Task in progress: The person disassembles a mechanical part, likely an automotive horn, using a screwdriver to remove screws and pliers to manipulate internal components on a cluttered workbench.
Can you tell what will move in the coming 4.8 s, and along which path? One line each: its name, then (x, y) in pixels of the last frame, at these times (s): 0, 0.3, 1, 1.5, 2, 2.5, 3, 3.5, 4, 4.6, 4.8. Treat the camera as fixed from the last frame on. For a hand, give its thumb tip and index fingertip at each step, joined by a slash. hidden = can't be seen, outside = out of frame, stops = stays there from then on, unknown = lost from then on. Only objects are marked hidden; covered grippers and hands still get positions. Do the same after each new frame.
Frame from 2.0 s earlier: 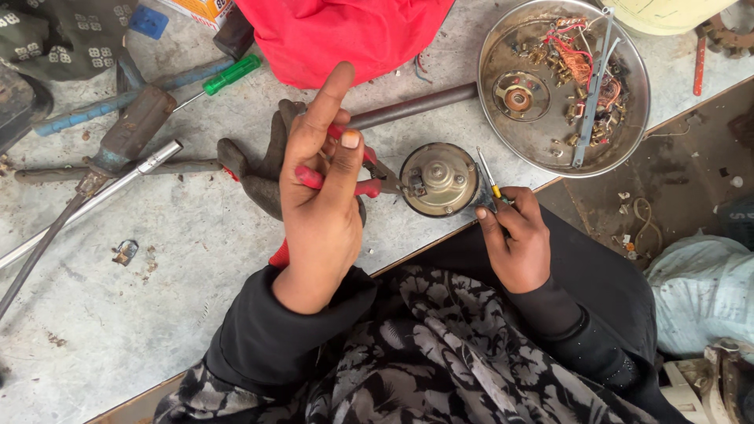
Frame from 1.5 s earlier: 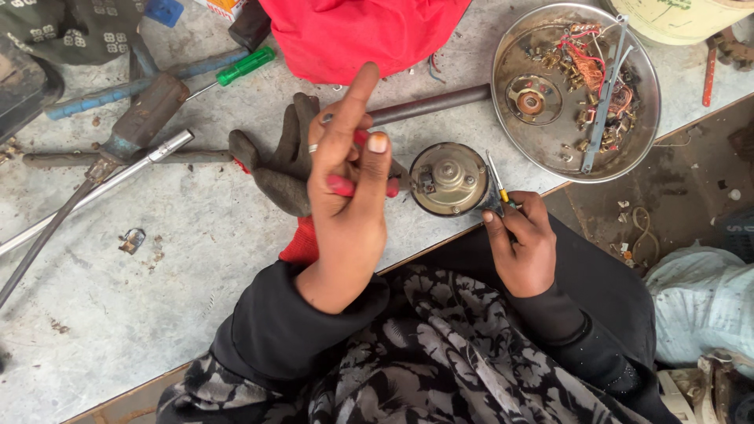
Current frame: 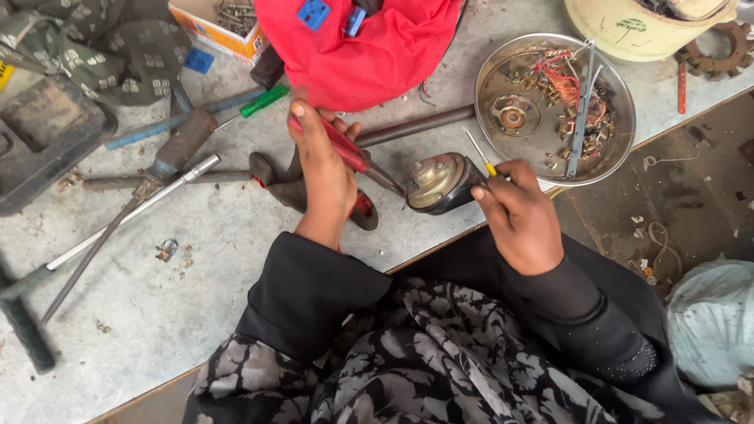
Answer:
round black and metal automotive horn: (443, 183) (455, 182) (447, 184) (439, 185) (440, 185) (440, 185) (434, 189) (428, 190) (412, 164) (363, 135) (363, 135)
red-handled pliers: (351, 155) (351, 157) (374, 141) (360, 142) (364, 139) (362, 140) (354, 149) (352, 150) (328, 141) (415, 152) (410, 158)
green screwdriver with yellow collar: (490, 168) (504, 162) (496, 159) (496, 158) (497, 161) (497, 159) (492, 160) (488, 162) (491, 133) (426, 125) (429, 127)
left hand: (296, 106)/(300, 92) (312, 105)/(307, 110) (366, 121)/(350, 102) (325, 106)/(336, 104) (327, 110)/(324, 122) (326, 107)/(323, 129) (309, 108)/(320, 100) (312, 110)/(314, 102) (281, 115)/(291, 130) (375, 143)/(369, 156) (364, 141)/(371, 158)
right hand: (476, 194)/(484, 187) (493, 181)/(495, 181) (500, 164)/(492, 179) (504, 168)/(494, 177) (506, 170)/(493, 177) (506, 169)/(493, 177) (498, 171)/(491, 186) (491, 175)/(487, 191) (473, 158)/(479, 143) (406, 174)/(415, 161) (414, 170)/(418, 158)

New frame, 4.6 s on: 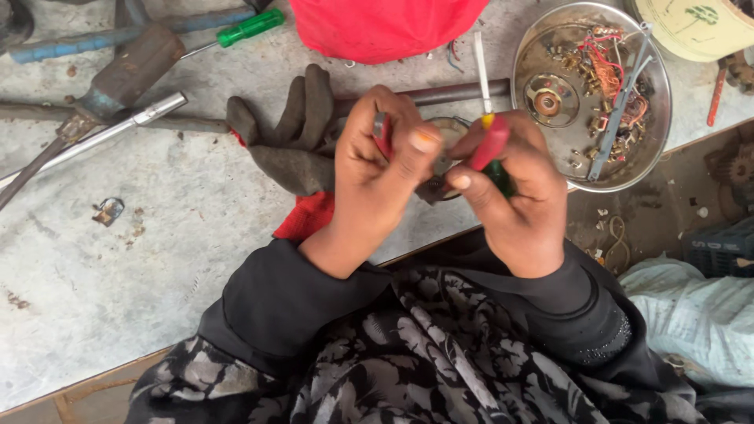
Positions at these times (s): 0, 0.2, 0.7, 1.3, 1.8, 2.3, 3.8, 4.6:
red-handled pliers: (471, 155) (463, 160) (467, 161) (464, 172) (456, 179) (458, 177) (461, 190) (464, 202)
green screwdriver with yellow collar: (488, 119) (489, 122) (478, 126) (477, 137) (481, 141) (482, 139) (480, 153) (487, 166)
left hand: (431, 137)/(410, 148) (417, 131)/(411, 150) (433, 148)/(422, 161) (439, 167)/(425, 176) (473, 211)/(417, 194) (438, 177)/(420, 184) (444, 192)/(428, 197) (447, 201)/(430, 204)
right hand: (447, 176)/(462, 163) (456, 173)/(463, 158) (442, 180)/(452, 166) (441, 189)/(452, 170) (451, 193)/(454, 161) (446, 191)/(454, 162) (442, 201)/(457, 173) (444, 211)/(460, 182)

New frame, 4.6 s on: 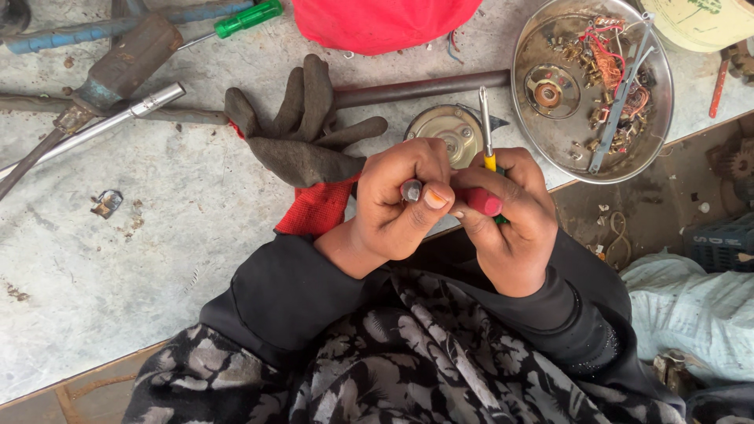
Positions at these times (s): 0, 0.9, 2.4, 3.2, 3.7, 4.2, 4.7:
round black and metal automotive horn: (450, 130) (450, 130) (450, 130) (450, 130) (450, 130) (450, 130) (473, 138)
red-handled pliers: (465, 197) (464, 166) (478, 183) (482, 181) (461, 179) (450, 172) (455, 178)
green screwdriver with yellow collar: (490, 160) (495, 127) (502, 149) (505, 147) (489, 152) (535, 135) (493, 130)
left hand: (448, 197)/(431, 199) (497, 209)/(439, 153) (465, 204)/(449, 184) (476, 198)/(454, 178) (513, 207)/(457, 146) (501, 194)/(439, 159) (489, 182)/(432, 156)
right hand: (445, 206)/(462, 177) (466, 180)/(469, 150) (463, 194)/(477, 159) (465, 190)/(479, 164) (452, 197)/(464, 163) (488, 181)/(517, 127) (458, 172)/(484, 128)

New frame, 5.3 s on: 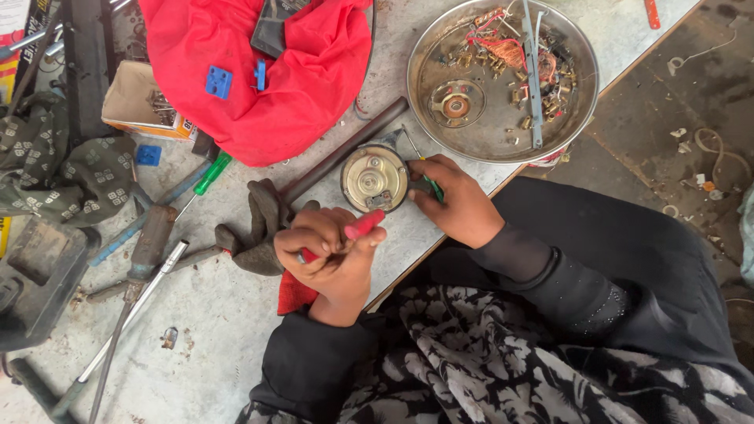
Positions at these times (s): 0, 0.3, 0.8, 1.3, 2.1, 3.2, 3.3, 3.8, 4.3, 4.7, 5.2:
round black and metal automotive horn: (375, 178) (375, 178) (376, 171) (370, 173) (378, 170) (386, 178) (387, 177) (389, 174) (389, 181) (381, 189) (376, 194)
red-handled pliers: (351, 231) (364, 237) (358, 234) (354, 237) (373, 235) (359, 239) (362, 239) (358, 233) (317, 188) (247, 186) (271, 216)
green screwdriver with yellow collar: (424, 168) (422, 161) (407, 199) (393, 198) (434, 142) (418, 152) (419, 150) (421, 148) (406, 146) (410, 163) (442, 187)
left hand: (383, 230)/(318, 241) (398, 245)/(332, 247) (396, 235)/(331, 218) (388, 232)/(336, 225) (410, 231)/(378, 226) (405, 235)/(349, 224) (423, 248)/(336, 217) (414, 210)/(346, 217) (360, 175)/(299, 168) (263, 162)/(201, 150) (404, 219)/(362, 158)
right hand: (413, 196)/(408, 164) (407, 196)/(407, 161) (413, 227)/(378, 200) (405, 226)/(367, 203) (433, 186)/(414, 138) (424, 189)/(389, 144) (425, 187)/(391, 143) (423, 185)/(394, 139) (415, 214)/(398, 152) (409, 216)/(396, 162) (440, 211)/(433, 171)

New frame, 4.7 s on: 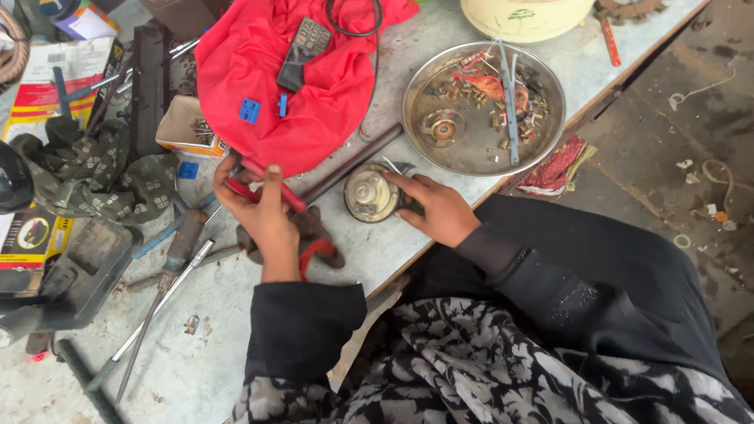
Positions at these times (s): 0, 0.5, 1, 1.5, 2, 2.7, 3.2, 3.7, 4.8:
round black and metal automotive horn: (372, 192) (367, 196) (365, 186) (361, 206) (348, 199) (367, 208) (369, 211) (365, 213) (367, 205)
red-handled pliers: (269, 192) (288, 218) stops
green screwdriver with yellow collar: (397, 171) (428, 193) (441, 220) (408, 247) (401, 255) (404, 260) (405, 264) (415, 269) (412, 263)
left hand: (278, 168)/(234, 160) (393, 218)/(356, 166) (331, 179)/(373, 169) (327, 176)/(365, 171) (315, 175)/(357, 169) (360, 183)/(370, 177) (367, 192)/(369, 179) (359, 189)/(360, 189) (390, 209)/(376, 194)
right hand: (398, 216)/(385, 170) (427, 214)/(420, 180) (448, 246)/(436, 212) (414, 266)/(399, 233) (409, 273)/(391, 242) (410, 277)/(396, 252) (412, 280)/(398, 255) (421, 285)/(406, 260) (417, 271)/(403, 262)

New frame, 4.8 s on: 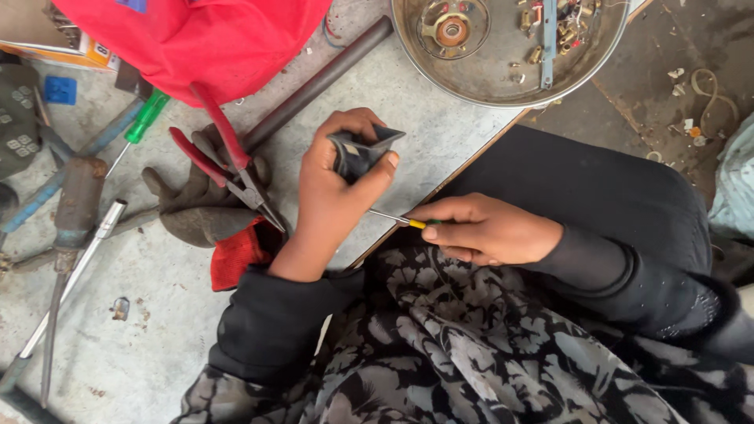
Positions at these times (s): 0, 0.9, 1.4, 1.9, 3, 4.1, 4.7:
round black and metal automotive horn: (363, 157) (344, 141) (330, 142) (320, 134) (309, 132) (304, 131) (302, 126)
green screwdriver with yellow collar: (417, 224) (410, 213) (413, 208) (389, 196) (372, 190) (399, 185) (382, 192)
left hand: (394, 159)/(374, 138) (375, 141)/(347, 122) (363, 134)/(334, 127) (349, 121)/(319, 122) (332, 127)/(296, 114) (328, 127)/(290, 112) (324, 120)/(293, 115)
right hand: (428, 236)/(401, 221) (423, 234)/(398, 205) (411, 223)/(391, 203) (450, 222)/(393, 185) (426, 215)/(364, 179) (408, 191)/(394, 175) (406, 221)/(368, 183)

